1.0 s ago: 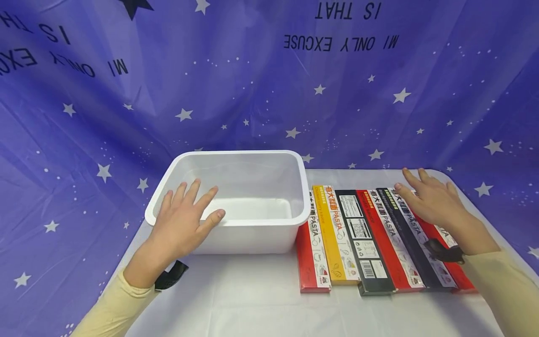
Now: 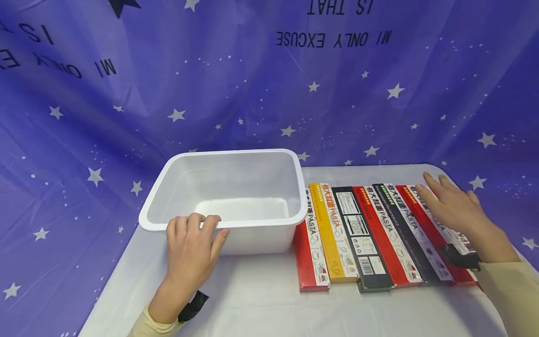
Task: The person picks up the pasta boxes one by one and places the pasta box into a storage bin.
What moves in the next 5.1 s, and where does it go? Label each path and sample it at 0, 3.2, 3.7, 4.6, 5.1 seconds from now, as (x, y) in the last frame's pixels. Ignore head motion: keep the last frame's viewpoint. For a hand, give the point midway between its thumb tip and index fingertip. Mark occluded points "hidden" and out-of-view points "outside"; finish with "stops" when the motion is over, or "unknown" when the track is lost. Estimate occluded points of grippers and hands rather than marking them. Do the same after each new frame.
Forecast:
red and white pasta box: hidden hidden (451, 205) (361, 159) (314, 159)

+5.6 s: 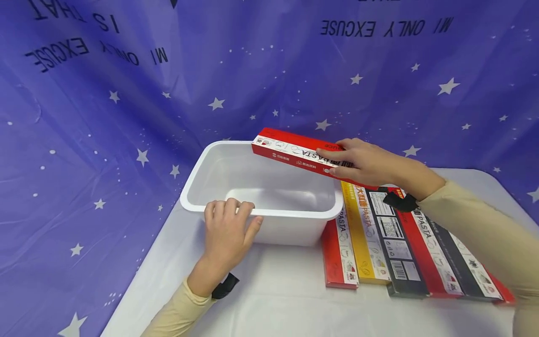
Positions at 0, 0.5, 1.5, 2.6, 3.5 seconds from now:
red and white pasta box: (312, 157) (272, 163) (262, 180) (265, 186) (273, 198)
right hand: (324, 163) (283, 166) (261, 183) (267, 188) (271, 176)

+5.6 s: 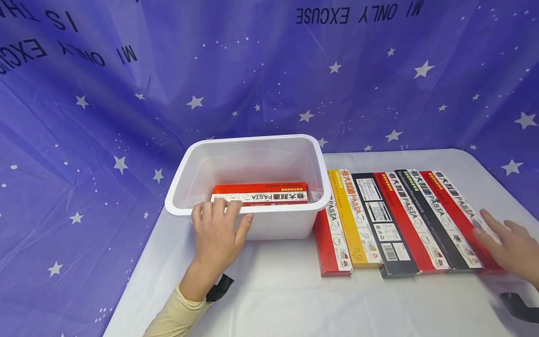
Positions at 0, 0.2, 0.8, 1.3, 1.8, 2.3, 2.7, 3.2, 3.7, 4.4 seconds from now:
red and white pasta box: (458, 215) (458, 215) (458, 215) (458, 215) (461, 208) (461, 207) (460, 205) (462, 176) (417, 146) (335, 126)
right hand: (483, 220) (482, 224) (473, 232) (475, 228) (472, 223) (470, 220) (470, 217) (472, 187) (434, 159) (355, 137)

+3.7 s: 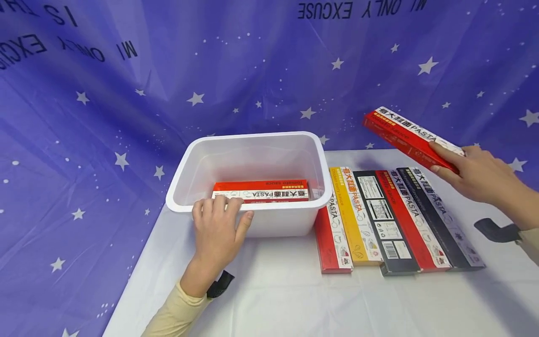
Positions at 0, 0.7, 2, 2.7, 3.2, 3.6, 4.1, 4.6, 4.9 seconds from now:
red and white pasta box: (419, 144) (337, 123) (249, 163) (251, 172) (253, 174) (253, 175) (255, 175) (260, 184) (260, 184)
right hand: (437, 157) (357, 135) (257, 167) (251, 174) (257, 176) (261, 176) (267, 172) (265, 163) (280, 149)

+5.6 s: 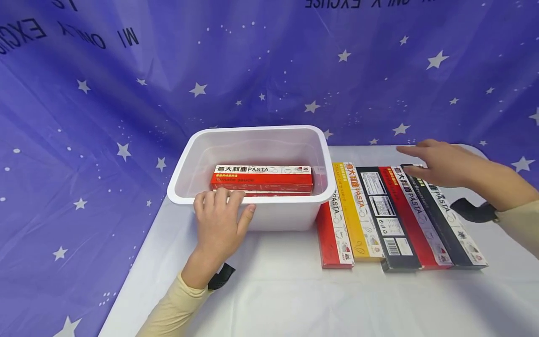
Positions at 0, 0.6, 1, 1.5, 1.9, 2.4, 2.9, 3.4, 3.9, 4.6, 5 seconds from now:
black and white pasta box: (443, 218) (443, 218) (443, 218) (443, 218) (445, 216) (447, 210) (446, 206) (445, 204) (444, 196) (406, 144) (348, 130)
right hand: (402, 162) (461, 182) (467, 194) (455, 212) (442, 223) (449, 221) (455, 222) (460, 220) (461, 208) (422, 158) (370, 143)

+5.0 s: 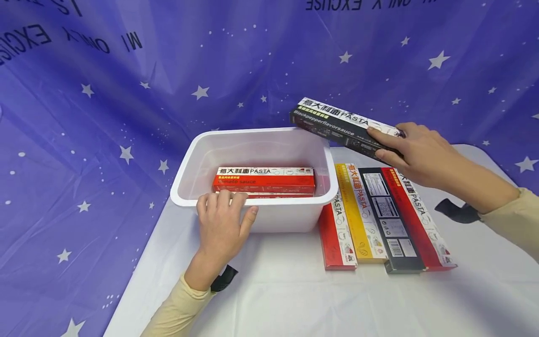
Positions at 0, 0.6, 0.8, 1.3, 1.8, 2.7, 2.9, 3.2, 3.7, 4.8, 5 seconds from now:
black and white pasta box: (350, 130) (280, 147) (270, 149) (258, 160) (255, 162) (256, 165) (260, 177) stops
right hand: (372, 144) (308, 151) (293, 153) (269, 162) (258, 163) (265, 161) (267, 154) (270, 159) (282, 155) (423, 187) (427, 199)

